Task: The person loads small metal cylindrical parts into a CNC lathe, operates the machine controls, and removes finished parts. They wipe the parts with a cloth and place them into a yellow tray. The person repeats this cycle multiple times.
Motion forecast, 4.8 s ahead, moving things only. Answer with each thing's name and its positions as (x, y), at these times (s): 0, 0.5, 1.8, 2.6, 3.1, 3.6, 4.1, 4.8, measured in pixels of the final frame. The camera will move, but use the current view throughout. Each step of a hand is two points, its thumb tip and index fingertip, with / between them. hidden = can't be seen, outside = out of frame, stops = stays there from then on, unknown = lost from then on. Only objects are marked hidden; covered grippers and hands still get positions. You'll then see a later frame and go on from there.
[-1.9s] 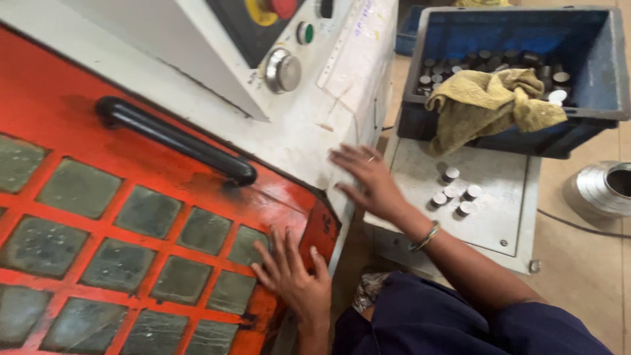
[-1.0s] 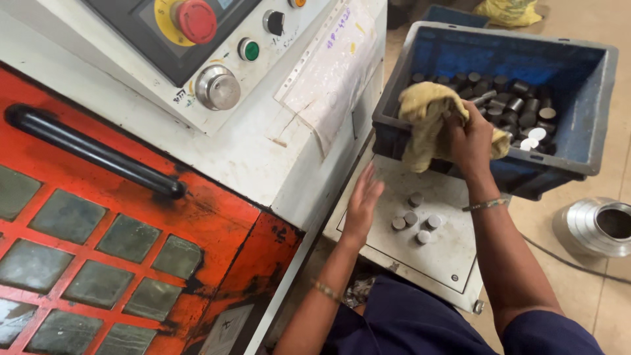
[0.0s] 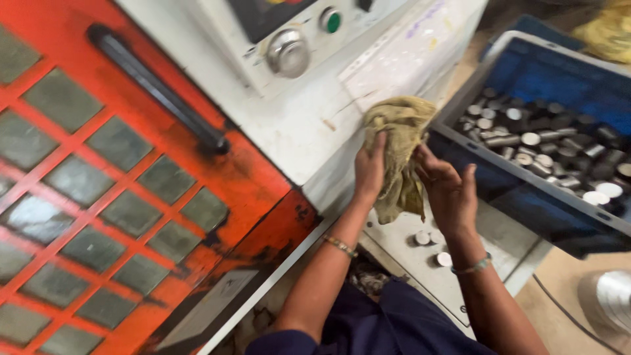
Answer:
yellow cloth rag: (397, 153) (406, 153) (524, 139) (524, 139) hidden hidden hidden hidden
small metal cylinder: (420, 240) (420, 240) (423, 236) (326, 227) (245, 263) (200, 237) (182, 181) (197, 179)
left hand: (385, 136)/(395, 138) (407, 173)/(419, 162) (395, 219)/(398, 209) (320, 233)/(330, 217) (259, 270)/(247, 246) (156, 314)/(124, 305) (135, 347)/(107, 342) (134, 348)/(122, 334)
right hand: (465, 168)/(426, 155) (421, 163)/(422, 157) (422, 236)/(421, 226) (338, 238)/(324, 214) (272, 266)/(250, 242) (228, 236)/(215, 212) (221, 169)/(225, 151) (230, 169)/(232, 154)

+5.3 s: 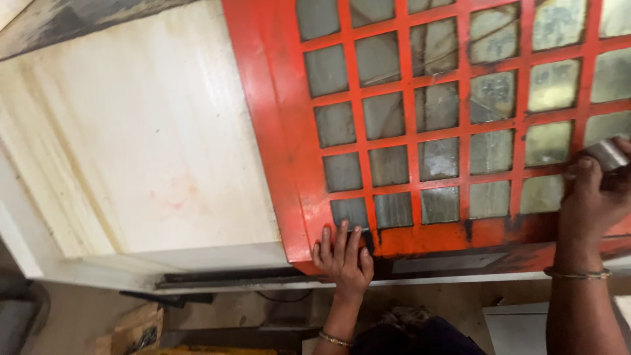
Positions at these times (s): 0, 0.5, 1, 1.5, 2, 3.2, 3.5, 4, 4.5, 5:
small metal cylinder: (604, 156) (598, 151) (572, 159) (548, 155) (543, 147) (545, 153) stops
left hand: (364, 247)/(357, 226) (366, 240)/(358, 219) (380, 219)/(361, 193) (379, 220)/(362, 194) (381, 220)/(364, 194) stops
right hand: (589, 162)/(602, 150) (571, 159)/(589, 147) (549, 163)/(587, 146) (529, 161)/(563, 139) (523, 151)/(555, 130) (528, 151)/(553, 134) (528, 151)/(566, 140) (530, 150)/(566, 134) (531, 150)/(560, 138) (534, 150)/(553, 138)

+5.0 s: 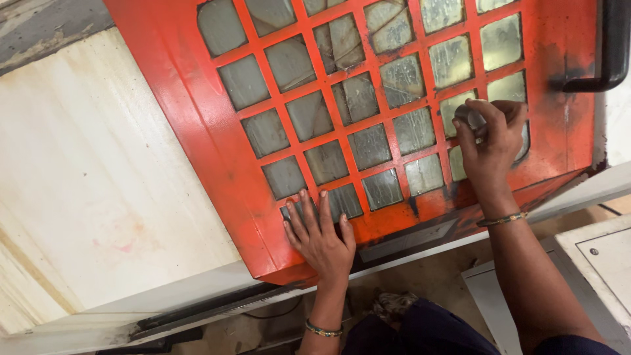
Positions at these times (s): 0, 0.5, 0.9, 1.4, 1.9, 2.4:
right hand: (458, 119)/(470, 106) (465, 120)/(482, 99) (466, 120)/(476, 101) (470, 121)/(486, 100) (468, 124)/(488, 102) (461, 125)/(482, 108)

